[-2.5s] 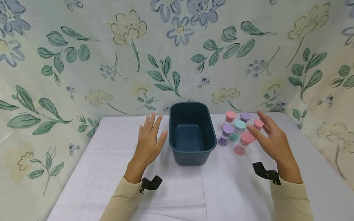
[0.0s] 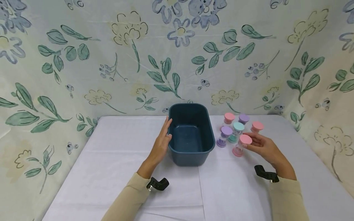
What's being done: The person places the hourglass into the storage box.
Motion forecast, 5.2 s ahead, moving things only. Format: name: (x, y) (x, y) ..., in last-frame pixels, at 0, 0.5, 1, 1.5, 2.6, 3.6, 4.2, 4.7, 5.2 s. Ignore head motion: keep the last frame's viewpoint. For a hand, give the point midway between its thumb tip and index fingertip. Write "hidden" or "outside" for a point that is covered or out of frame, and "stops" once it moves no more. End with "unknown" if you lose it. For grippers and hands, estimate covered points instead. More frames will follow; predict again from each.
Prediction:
pink hourglass: (242, 145) (241, 145) (242, 145) (243, 144) (236, 135) (226, 122) (210, 122) (199, 126) (188, 131)
right hand: (248, 139) (248, 139) (248, 139) (249, 138) (243, 129) (233, 114) (216, 114) (204, 118) (192, 125)

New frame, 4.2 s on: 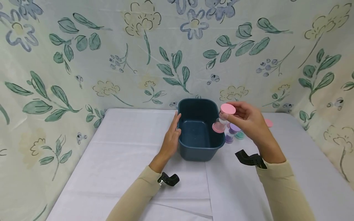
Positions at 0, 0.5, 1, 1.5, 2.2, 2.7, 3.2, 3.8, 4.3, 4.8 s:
pink hourglass: (223, 118) (211, 122) (199, 126) (194, 130) (194, 136) (193, 139) stops
right hand: (229, 110) (216, 114) (203, 120) (196, 125) (196, 133) (195, 137) (194, 139) (193, 139) stops

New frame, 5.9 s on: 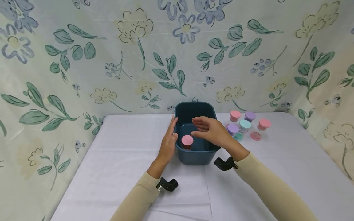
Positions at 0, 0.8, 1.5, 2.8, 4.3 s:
right hand: (194, 128) (211, 116) (231, 113) (249, 113) (249, 121)

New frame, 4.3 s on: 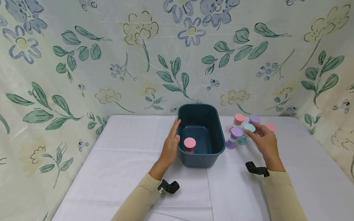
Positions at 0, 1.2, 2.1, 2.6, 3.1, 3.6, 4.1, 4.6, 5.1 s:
teal hourglass: (246, 134) (246, 134) (248, 132) (252, 129) (254, 127) (256, 126) (253, 125) (249, 122) (243, 120)
right hand: (254, 126) (252, 128) (256, 125) (260, 121) (263, 119) (264, 117) (260, 117) (256, 114) (249, 111)

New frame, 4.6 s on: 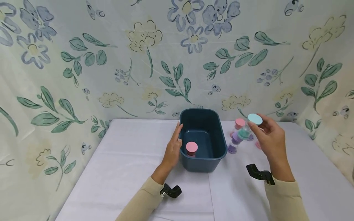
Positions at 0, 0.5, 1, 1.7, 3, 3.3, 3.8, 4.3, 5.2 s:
teal hourglass: (249, 126) (244, 124) (238, 122) (228, 121) (218, 126) (216, 126) (208, 128) (201, 130) (195, 131)
right hand: (257, 119) (250, 116) (244, 115) (232, 115) (222, 121) (220, 121) (213, 123) (206, 126) (198, 128)

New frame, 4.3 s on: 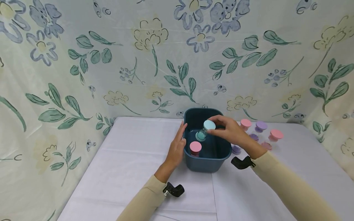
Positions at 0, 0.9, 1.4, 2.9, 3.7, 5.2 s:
teal hourglass: (205, 131) (199, 132) (199, 134) (196, 138) stops
right hand: (211, 127) (203, 129) (202, 131) (199, 135) (200, 133) (203, 126)

